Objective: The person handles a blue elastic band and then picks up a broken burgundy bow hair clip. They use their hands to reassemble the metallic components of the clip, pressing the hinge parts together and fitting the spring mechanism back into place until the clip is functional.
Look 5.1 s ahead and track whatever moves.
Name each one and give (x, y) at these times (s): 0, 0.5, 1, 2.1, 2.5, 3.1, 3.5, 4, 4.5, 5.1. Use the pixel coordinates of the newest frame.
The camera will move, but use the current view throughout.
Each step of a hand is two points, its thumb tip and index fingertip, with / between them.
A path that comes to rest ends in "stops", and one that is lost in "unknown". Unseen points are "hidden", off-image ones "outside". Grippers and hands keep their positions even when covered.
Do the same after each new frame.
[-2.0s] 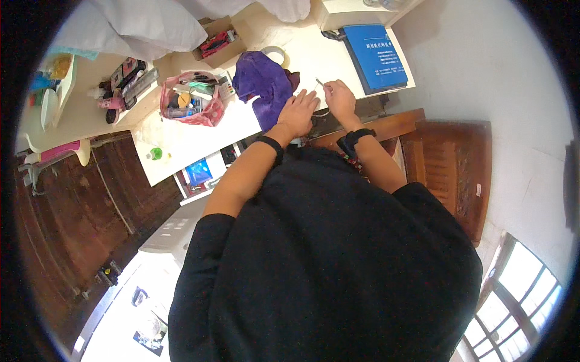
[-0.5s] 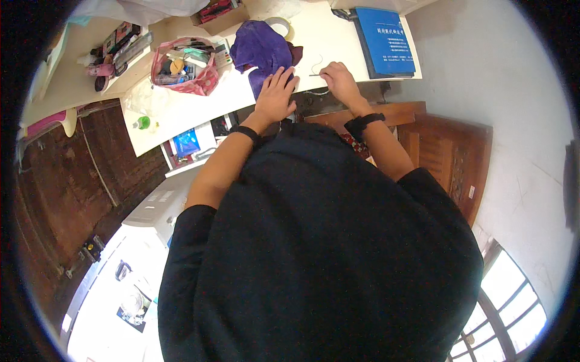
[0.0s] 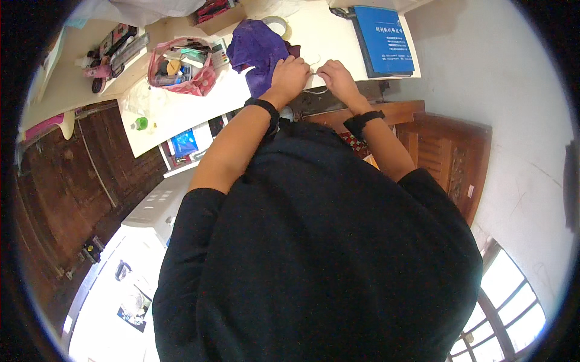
left hand: (307, 75)/(305, 74) (303, 76)/(303, 77) (301, 76)/(303, 75) (300, 75)/(302, 74) (300, 89)/(297, 70) (293, 93)/(308, 68) (292, 90)/(305, 69) (293, 88)/(304, 69) stops

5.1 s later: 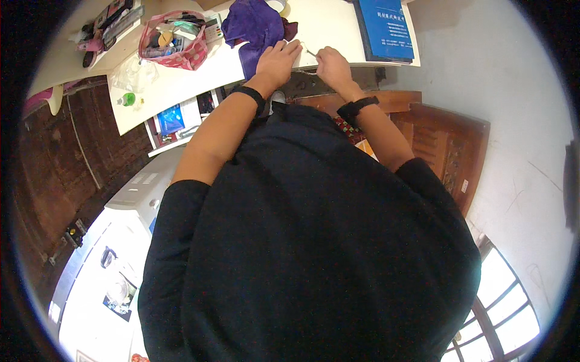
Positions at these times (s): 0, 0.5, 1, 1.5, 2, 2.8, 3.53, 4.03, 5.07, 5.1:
thin flat metal strip: (312, 53) (312, 44) (324, 47) (318, 42) (318, 39) (322, 47) (321, 47) (314, 54) (316, 49) (317, 50)
right hand: (320, 60)/(320, 59) (319, 49)/(320, 50) (331, 51)/(331, 51) (327, 44)/(326, 44) (324, 42)/(326, 43) (329, 51)/(330, 51) (328, 51)/(329, 50) (320, 59)/(321, 59) stops

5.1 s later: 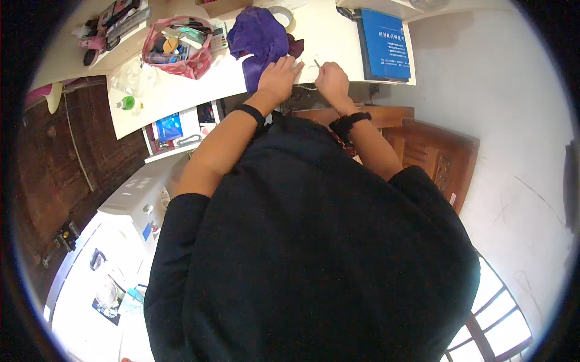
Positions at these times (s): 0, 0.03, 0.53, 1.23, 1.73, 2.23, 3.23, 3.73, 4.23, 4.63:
thin flat metal strip: (317, 64) (318, 66) (317, 58) (318, 62) (326, 64) (317, 48) (314, 50) (325, 62) (318, 51) (326, 62)
right hand: (321, 70)/(323, 72) (322, 71)/(324, 73) (321, 64)/(323, 66) (322, 68)/(324, 69) (329, 70)/(330, 71) (320, 53)/(322, 55) (320, 55)/(321, 56) (329, 68)/(331, 69) (321, 60)/(324, 60) (329, 68)/(331, 69)

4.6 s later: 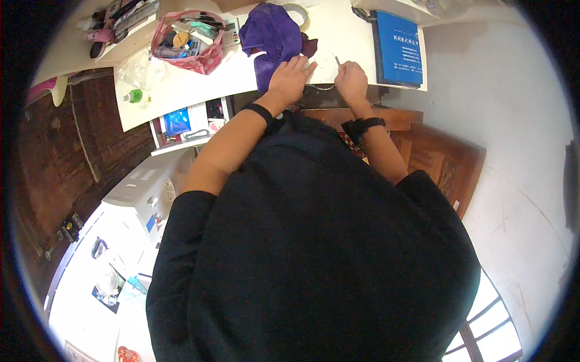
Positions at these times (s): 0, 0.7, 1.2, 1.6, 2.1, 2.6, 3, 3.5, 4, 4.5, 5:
thin flat metal strip: (338, 62) (336, 58) (322, 64) (318, 61) (321, 65) (316, 61) (336, 61) (339, 62) (329, 56) (340, 59) (342, 60)
left hand: (302, 78)/(315, 62) (300, 80)/(314, 63) (299, 79)/(312, 64) (296, 84)/(300, 70) (286, 81)/(284, 77) (250, 87)/(246, 73) stops
right hand: (341, 68)/(343, 69) (338, 67)/(341, 68) (325, 71)/(327, 71) (325, 65)/(325, 65) (335, 67)/(330, 66) (330, 63)/(328, 62) (343, 64)/(344, 64) (346, 66)/(347, 66) (337, 59)/(338, 60) (347, 65)/(348, 65) (348, 64)/(348, 65)

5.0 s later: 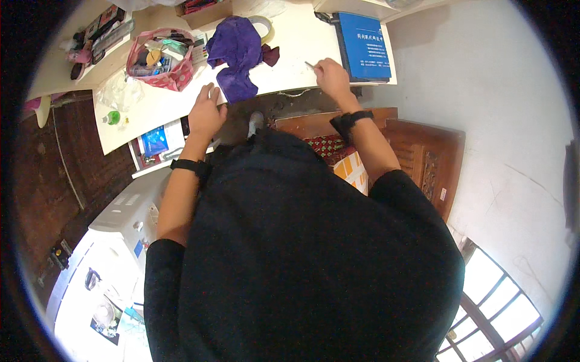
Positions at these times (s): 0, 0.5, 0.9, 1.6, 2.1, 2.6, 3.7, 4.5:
thin flat metal strip: (310, 65) (301, 65) (290, 52) (270, 69) (278, 71) (284, 78) (325, 70) (302, 72)
left hand: (222, 105)/(217, 88) (223, 106)/(217, 88) (224, 106)/(217, 87) (224, 105)/(218, 86) (224, 106)/(218, 88) (233, 72)/(227, 65) (232, 71)/(224, 67) (266, 87)/(263, 85)
right hand: (315, 68)/(316, 69) (310, 66)/(309, 65) (299, 54)/(296, 53) (281, 66)/(276, 65) (287, 68)/(284, 69) (294, 73)/(291, 74) (327, 75)/(330, 73) (306, 77)/(309, 76)

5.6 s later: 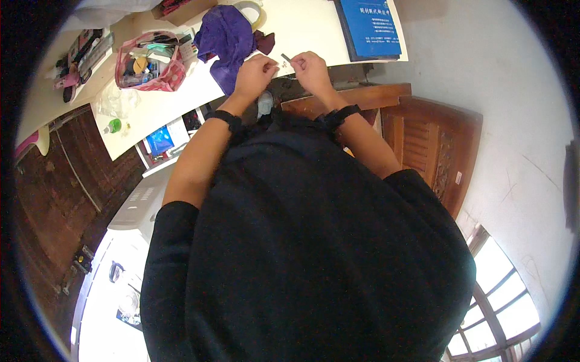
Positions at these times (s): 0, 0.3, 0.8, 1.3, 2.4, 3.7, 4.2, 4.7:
thin flat metal strip: (286, 59) (283, 61) (281, 67) (280, 67) (289, 64) (294, 48) (295, 50) (279, 63)
left hand: (278, 69)/(274, 65) (277, 66)/(275, 61) (277, 69)/(274, 70) (275, 70)/(273, 71) (282, 71)/(277, 61) (289, 54)/(288, 56) (280, 64)/(275, 68) (246, 104)/(231, 115)
right hand: (292, 63)/(293, 61) (294, 64)/(291, 63) (294, 71)/(288, 65) (296, 75)/(288, 67) (300, 66)/(297, 63) (296, 54)/(295, 54) (302, 53)/(303, 51) (288, 60)/(287, 59)

